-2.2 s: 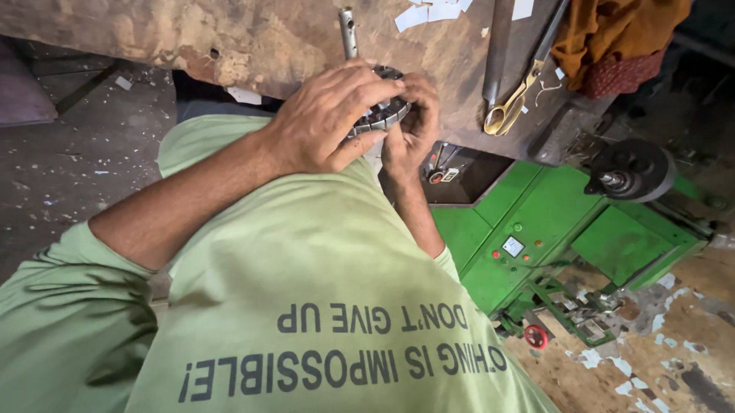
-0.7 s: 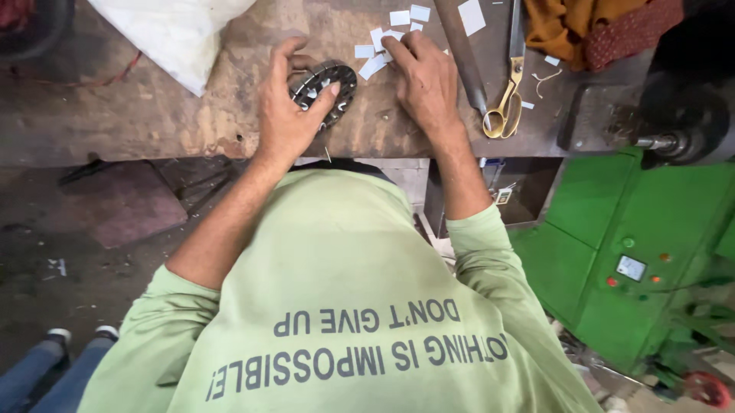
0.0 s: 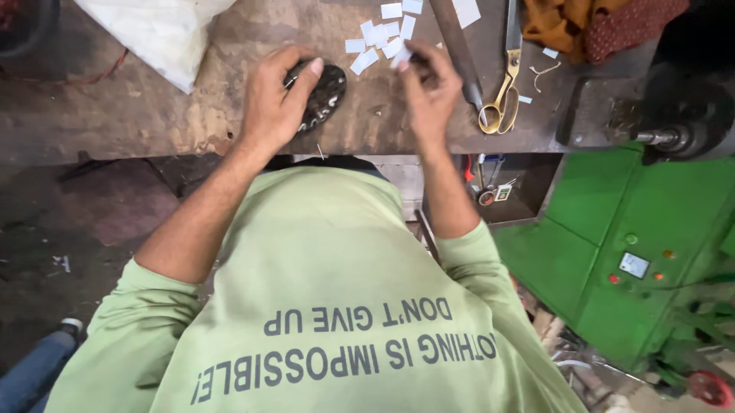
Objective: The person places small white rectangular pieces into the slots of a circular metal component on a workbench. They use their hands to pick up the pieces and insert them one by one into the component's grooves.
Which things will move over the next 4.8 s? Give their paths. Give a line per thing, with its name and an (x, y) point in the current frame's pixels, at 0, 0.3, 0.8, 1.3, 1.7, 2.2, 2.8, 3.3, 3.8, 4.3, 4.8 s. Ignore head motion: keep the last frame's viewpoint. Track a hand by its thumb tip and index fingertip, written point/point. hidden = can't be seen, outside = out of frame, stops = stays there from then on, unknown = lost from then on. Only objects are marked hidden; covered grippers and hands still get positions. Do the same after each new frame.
round slotted metal stator with shaft: (319, 94) (324, 91) (321, 94) (321, 82) (320, 74) (317, 78) (309, 78) (319, 83) (338, 121) (340, 123) (334, 110)
small white paper piece: (401, 56) (339, 88) (342, 79) (336, 79) (331, 79) (325, 78) (319, 73) hidden hidden hidden hidden
left hand: (315, 65)/(313, 61) (307, 76)/(312, 59) (312, 79)/(323, 74) (314, 78)/(309, 37) (316, 75)/(304, 35) (312, 79)/(301, 39) (306, 81)/(291, 41) (307, 95)/(296, 53) (342, 144)/(328, 92) (339, 148)/(328, 94) (331, 120)/(318, 75)
right hand: (400, 63)/(404, 42) (339, 106)/(342, 95) (344, 88)/(348, 81) (340, 82)/(344, 87) (327, 78)/(334, 87) (330, 89)/(331, 85) (324, 89)/(329, 82) (335, 94)/(336, 57) (357, 126)/(367, 110) (364, 124)/(371, 114) (357, 110)/(362, 88)

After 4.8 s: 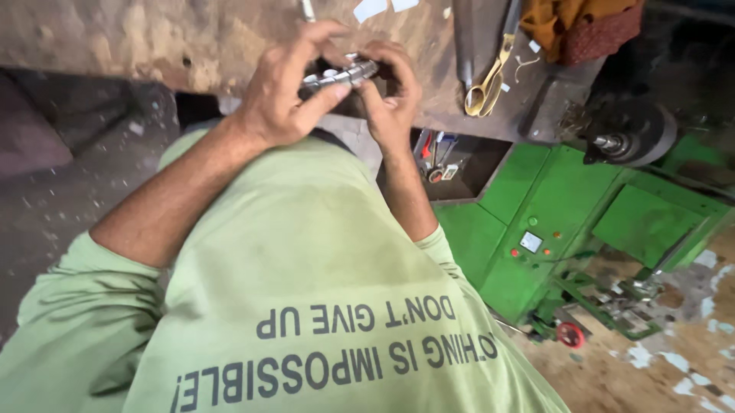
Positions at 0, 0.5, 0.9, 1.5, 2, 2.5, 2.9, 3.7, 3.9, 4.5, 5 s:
round slotted metal stator with shaft: (339, 76) (330, 52) (328, 62) (345, 49) (344, 46) (341, 40) (333, 47) (320, 36) (320, 35) (337, 70) (340, 70)
small white paper piece: hidden (409, 10) (399, 27) (358, 37) (349, 32) hidden hidden (332, 21) hidden hidden hidden
left hand: (340, 89)/(337, 32) (319, 29)/outside (336, 36)/(334, 1) (328, 36)/(344, 23) (338, 32)/outside (338, 28)/outside (330, 28)/outside (314, 26)/outside (312, 27)/outside (334, 88)/(328, 19) (344, 105)/(349, 43)
right hand: (357, 78)/(369, 55) (402, 17)/(422, 0) (401, 33)/(407, 23) (354, 56)/(359, 42) (354, 40)/(358, 44) (350, 30)/(355, 36) (347, 36)/(351, 32) (335, 29)/(350, 5) (334, 24)/outside (349, 68)/(363, 45) (359, 75)/(373, 66)

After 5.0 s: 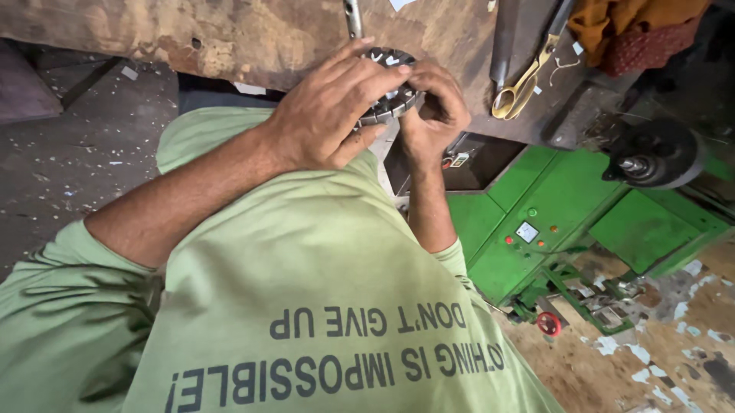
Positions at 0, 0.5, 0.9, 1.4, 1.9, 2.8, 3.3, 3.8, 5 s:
round slotted metal stator with shaft: (381, 88) (392, 53) (390, 53) (389, 44) (407, 51) (406, 54) (406, 52) (399, 50) (411, 104)
small white paper piece: hidden hidden outside (439, 30) (416, 39) (418, 39) (419, 39) hidden hidden
left hand: (381, 130)/(401, 73) (384, 61)/(383, 1) (382, 33)/outside (381, 21)/outside (408, 33)/(415, 7) (405, 44)/outside (402, 46)/outside (392, 46)/outside (406, 144)/(437, 92)
right hand: (398, 90)/(415, 82) (440, 30)/(458, 4) (490, 13)/outside (440, 40)/(449, 23) (407, 57)/(419, 46) (415, 48)/(420, 53) (412, 56)/(418, 51) (409, 45)/(447, 15) (419, 104)/(437, 100)

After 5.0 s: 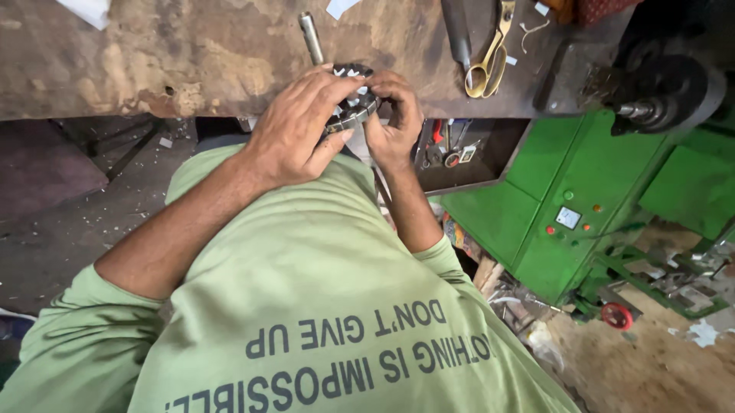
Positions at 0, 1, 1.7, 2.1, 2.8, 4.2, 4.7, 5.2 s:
round slotted metal stator with shaft: (348, 100) (315, 59) (322, 58) (340, 47) (297, 18) (290, 31) stops
small white paper piece: hidden outside (399, 1) (386, 38) hidden hidden hidden hidden
bunch of white paper pieces: outside outside outside outside outside (367, 88) (357, 147) outside
left hand: (348, 138)/(355, 80) (303, 38)/outside (317, 36)/outside (317, 14)/outside (269, 3)/outside (338, 94)/(366, 100) (352, 105)/(384, 101) outside
right hand: (365, 99)/(379, 91) outside (401, 8)/(409, 0) (402, 46)/(394, 38) outside (351, 97)/(358, 85) (356, 144)/(361, 129) outside

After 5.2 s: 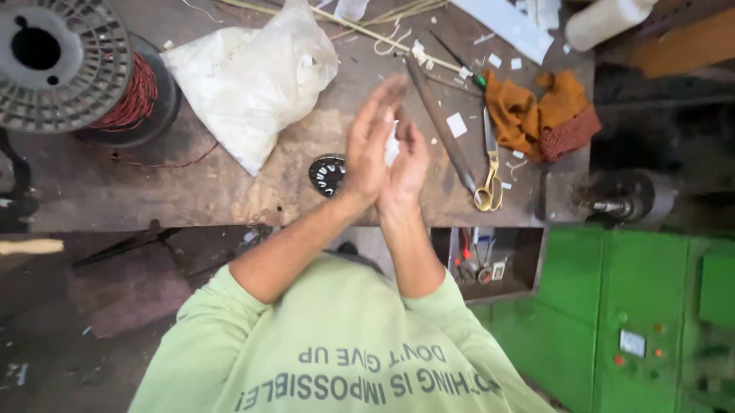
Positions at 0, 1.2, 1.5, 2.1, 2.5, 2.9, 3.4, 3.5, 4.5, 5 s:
round slotted metal stator with shaft: (331, 176) (331, 176) (331, 176) (331, 176) (331, 176) (331, 176) (331, 176) (331, 176) (367, 159) (377, 145)
bunch of white paper pieces: (392, 145) (323, 126) (306, 147) (335, 132) (333, 90) (331, 51) hidden hidden hidden hidden
left hand: (389, 115)/(397, 82) (313, 97)/(327, 98) (300, 120)/(311, 127) (303, 99)/(349, 95) (353, 124)/(380, 124) (316, 160)/(316, 142) (269, 158)/(270, 142) (286, 145)/(289, 129) (367, 159)/(372, 152) (378, 137)/(377, 133)
right hand: (414, 129)/(398, 106) (376, 65)/(370, 43) (320, 33)/(304, 31) (351, 133)/(352, 104) (368, 156)/(367, 131) (339, 64)/(334, 45) (268, 59)/(275, 51) (284, 68)/(273, 32) outside outside

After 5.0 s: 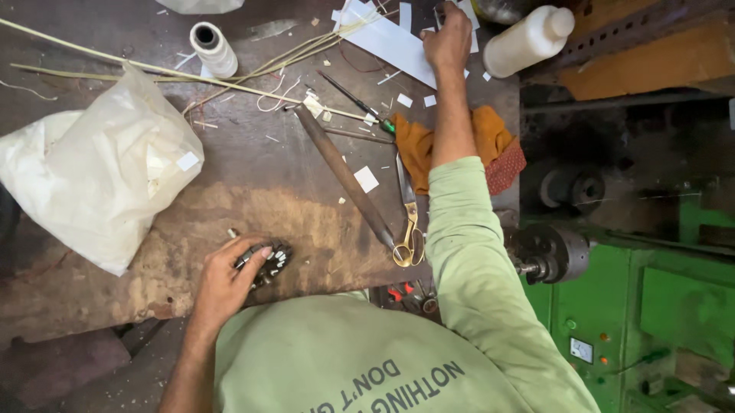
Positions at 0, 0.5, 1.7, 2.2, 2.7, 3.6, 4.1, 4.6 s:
round slotted metal stator with shaft: (264, 260) (258, 267) (250, 272) (247, 267) (249, 273) (241, 301) (246, 299) (233, 317)
small white paper piece: hidden hidden hidden hidden hidden (468, 34) (334, 241) (269, 280)
left hand: (265, 249)/(265, 239) (267, 254)/(267, 242) (264, 255)/(266, 245) (264, 256)/(264, 245) (265, 261)/(265, 247) (255, 274)/(256, 265) (249, 273)/(253, 263) (246, 290)/(254, 277)
right hand: (427, 28)/(443, 8) (443, 23)/(445, 12) outside unknown

